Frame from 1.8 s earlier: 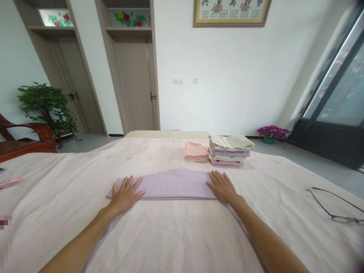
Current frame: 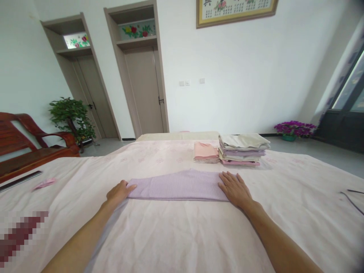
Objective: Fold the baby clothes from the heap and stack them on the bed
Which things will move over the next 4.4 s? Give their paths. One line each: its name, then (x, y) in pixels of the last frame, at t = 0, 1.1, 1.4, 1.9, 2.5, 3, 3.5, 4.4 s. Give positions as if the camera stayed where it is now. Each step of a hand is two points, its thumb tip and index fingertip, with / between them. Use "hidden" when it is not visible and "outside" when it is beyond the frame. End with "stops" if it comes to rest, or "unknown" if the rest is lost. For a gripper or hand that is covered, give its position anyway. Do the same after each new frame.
lilac baby pants: (182, 187) (210, 185) (205, 183) (208, 186) (208, 186) (206, 186) (206, 186) (203, 186)
left hand: (135, 184)/(128, 188) (204, 191)/(204, 183) (185, 195)/(189, 181) (179, 196)/(191, 186) (181, 200)/(194, 190) (203, 189)/(202, 179) (189, 186)/(184, 176) (187, 171)/(186, 169)
right hand: (221, 185)/(219, 176) (206, 182)/(204, 182) (212, 177)/(211, 173) (228, 183)/(223, 176) (238, 188)/(232, 175) (210, 186)/(210, 175) (223, 185)/(223, 175) (198, 185)/(192, 179)

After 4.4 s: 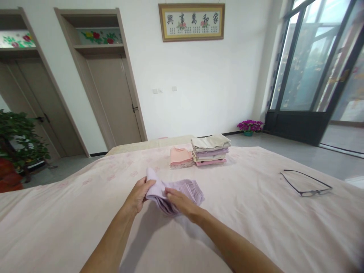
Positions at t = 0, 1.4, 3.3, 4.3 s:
lilac baby pants: (173, 193) (187, 188) (176, 150) (177, 150)
left hand: (157, 181)/(157, 179) (188, 190)/(184, 181) (142, 199)/(145, 191) (143, 200)/(149, 194)
right hand: (168, 193)/(164, 188) (195, 190)/(193, 177) (180, 147)/(182, 143) (177, 179)/(177, 174)

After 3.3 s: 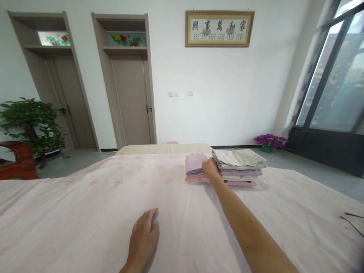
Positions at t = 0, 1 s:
left hand: (154, 223)/(157, 211) (154, 227)/(161, 217)
right hand: (200, 160)/(203, 156) (200, 204)/(197, 196)

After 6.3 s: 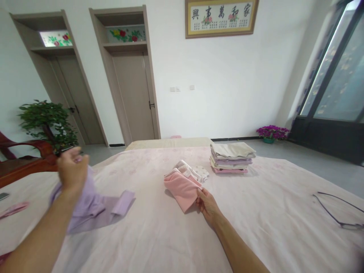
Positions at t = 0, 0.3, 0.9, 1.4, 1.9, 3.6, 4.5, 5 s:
lilac baby pants: (85, 205) (130, 207) stops
pink baby garment: (184, 190) (179, 198) (175, 205) (163, 205) hidden (113, 204) stops
white striped baby garment: (183, 168) (183, 168) (183, 168) (183, 168) (175, 195) (163, 208) (109, 200) (89, 197)
white floral baby garment: (201, 174) (201, 174) (201, 174) (201, 174) (201, 174) (201, 174) (194, 175) (193, 174)
left hand: (91, 155)/(83, 149) (173, 199)/(171, 190) (180, 207)/(181, 205) (137, 178)/(137, 180) unknown
right hand: (197, 189)/(197, 191) (186, 201)/(186, 201) (190, 195)/(187, 197) (196, 191)/(194, 194) (186, 206)/(184, 197) (188, 197)/(186, 199) (205, 179)/(208, 174) (180, 188)/(178, 188)

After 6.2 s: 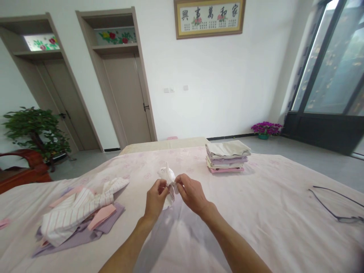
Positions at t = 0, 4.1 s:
white floral baby garment: (169, 184) (81, 233)
lilac baby top: (228, 160) (185, 217)
left hand: (170, 186)/(168, 185) (191, 201)/(191, 193)
right hand: (179, 184)/(176, 182) (182, 157)/(184, 160)

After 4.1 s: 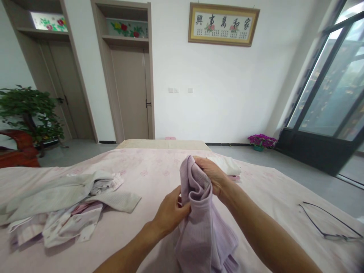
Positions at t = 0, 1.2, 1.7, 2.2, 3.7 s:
lilac baby top: (202, 220) (49, 192) (55, 191) stops
pale green and pink baby top: (226, 165) (207, 172) (195, 224) (198, 221) (65, 195)
cream baby garment: hidden hidden (221, 167) (221, 167) (215, 172)
left hand: (193, 204)/(192, 196) (76, 188)/(77, 184) (135, 197)/(140, 192) (169, 201)/(172, 200) (107, 177)/(104, 171)
right hand: (189, 159)/(190, 163) (215, 158)/(213, 161) (191, 205)/(191, 191) (204, 193)/(201, 196) (214, 151)/(212, 156)

